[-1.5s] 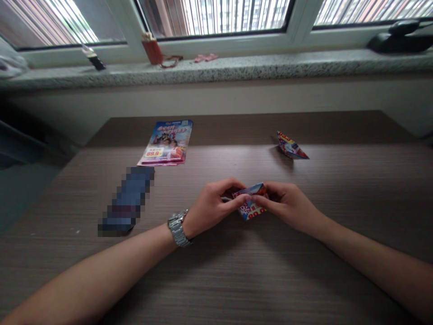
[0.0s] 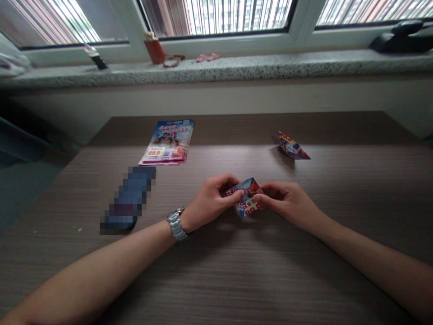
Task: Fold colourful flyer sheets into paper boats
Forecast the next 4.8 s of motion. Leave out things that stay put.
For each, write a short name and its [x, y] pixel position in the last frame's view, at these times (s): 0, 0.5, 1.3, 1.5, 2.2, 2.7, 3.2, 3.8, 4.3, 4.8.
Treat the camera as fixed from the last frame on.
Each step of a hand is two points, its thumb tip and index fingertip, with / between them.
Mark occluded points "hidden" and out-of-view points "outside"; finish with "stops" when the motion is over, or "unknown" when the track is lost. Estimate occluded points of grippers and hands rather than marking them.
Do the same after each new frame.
folded colourful flyer sheet: [248, 197] [247, 201] [246, 194] [246, 194] [246, 195] [246, 197] [257, 191] [253, 187] stops
left hand: [247, 194]/[244, 192] [248, 200]/[249, 194] [243, 184]/[238, 188] [242, 184]/[237, 188] [242, 184]/[237, 188] [241, 183]/[242, 186] [251, 214]/[260, 193] [249, 214]/[256, 189] [245, 220]/[255, 191] [246, 216]/[254, 191]
right hand: [253, 199]/[250, 199] [255, 200]/[254, 206] [257, 193]/[253, 194] [258, 192]/[253, 195] [259, 188]/[254, 196] [258, 188]/[257, 197] [265, 181]/[263, 182] [258, 202]/[246, 177] [258, 200]/[246, 176] [258, 191]/[251, 169]

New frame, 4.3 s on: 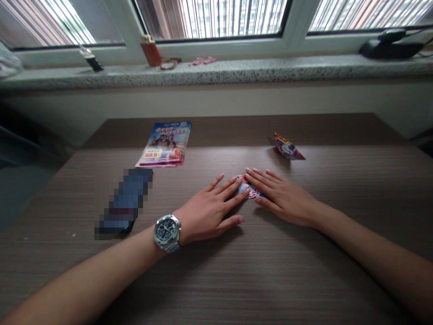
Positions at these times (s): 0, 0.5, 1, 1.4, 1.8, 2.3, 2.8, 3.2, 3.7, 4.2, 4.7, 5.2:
left hand: [243, 221]/[253, 192] [244, 217]/[252, 192] [249, 221]/[254, 191] [245, 223]/[255, 195] [242, 219]/[256, 193] [240, 219]/[253, 199] [242, 214]/[253, 197] [240, 205]/[247, 189] [236, 198]/[247, 187] [239, 197]/[244, 193] [235, 186]/[237, 175] [241, 207]/[251, 192]
right hand: [256, 201]/[244, 177] [256, 192]/[249, 170] [255, 196]/[246, 170] [253, 196]/[243, 175] [251, 196]/[242, 174] [252, 193]/[245, 171] [253, 188]/[250, 166] [255, 198]/[245, 179] [256, 203]/[243, 182] [261, 191]/[249, 186] [262, 184]/[255, 179] [260, 184]/[254, 176]

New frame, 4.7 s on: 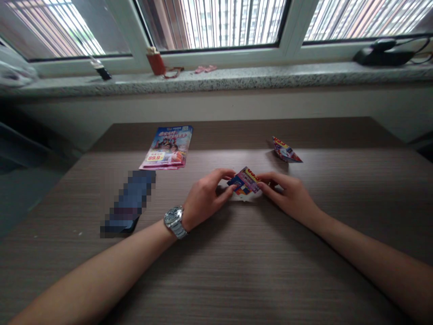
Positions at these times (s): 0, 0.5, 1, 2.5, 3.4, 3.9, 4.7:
left hand: [234, 187]/[236, 176] [240, 208]/[249, 193] [241, 210]/[250, 194] [238, 201]/[241, 185] [238, 201]/[243, 191] [237, 198]/[242, 192] [236, 195]/[233, 194]
right hand: [260, 186]/[254, 181] [259, 186]/[253, 178] [258, 189]/[250, 185] [254, 202]/[242, 193] [255, 204]/[244, 198] [255, 202]/[245, 196] [256, 193]/[254, 192]

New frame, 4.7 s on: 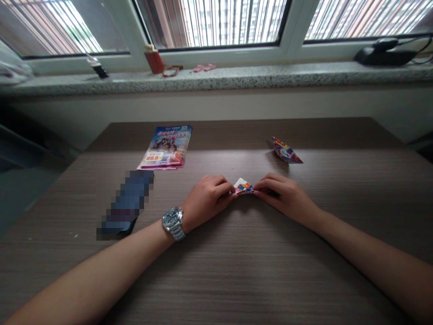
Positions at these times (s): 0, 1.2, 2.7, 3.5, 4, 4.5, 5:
folded colourful flyer sheet: [243, 187] [243, 185] [246, 188] [247, 198] stops
left hand: [236, 196]/[233, 195] [234, 191]/[236, 185] [238, 194]/[243, 183] [242, 195]/[242, 190] [244, 197]/[244, 193] [243, 194]/[243, 193] [242, 194]/[242, 197]
right hand: [256, 194]/[254, 193] [254, 187]/[248, 182] [257, 192]/[252, 190] [251, 198]/[245, 198] [248, 201]/[244, 201] stops

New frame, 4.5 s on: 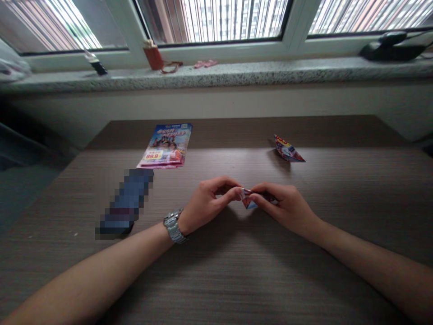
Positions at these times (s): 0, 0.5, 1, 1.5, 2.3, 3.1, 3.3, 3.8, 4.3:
left hand: [243, 193]/[244, 193] [243, 194]/[243, 196] [244, 195]/[243, 198] [246, 198]/[246, 199] [245, 199]/[243, 200] [245, 202]/[243, 206] [245, 201]/[243, 205] [243, 198]/[244, 199] [241, 197]/[241, 198]

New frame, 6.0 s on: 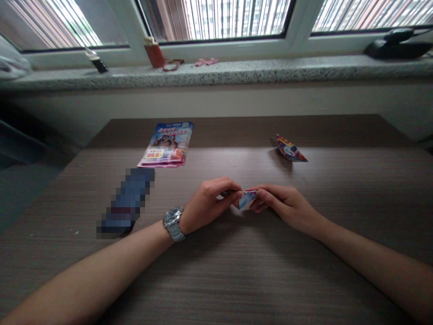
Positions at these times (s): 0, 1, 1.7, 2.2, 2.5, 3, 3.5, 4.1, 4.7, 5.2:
folded colourful flyer sheet: [246, 199] [245, 195] [245, 195] [246, 195] [246, 200] [247, 195] [251, 192] [251, 188] [249, 188] [252, 185]
left hand: [241, 195]/[240, 197] [240, 193]/[240, 196] [241, 194]/[241, 197] [242, 191]/[241, 195] [245, 196]/[243, 200] [243, 192]/[243, 193] [240, 197]/[249, 188] [247, 214]/[252, 188] [247, 222]/[253, 191] [249, 224]/[255, 191]
right hand: [259, 194]/[245, 196] [260, 191]/[256, 195] [259, 191]/[256, 195] [254, 192]/[251, 189] [252, 196]/[249, 197] [255, 190]/[255, 193] [258, 185]/[255, 187] [253, 197]/[244, 175] [252, 202]/[244, 177] [258, 194]/[254, 169]

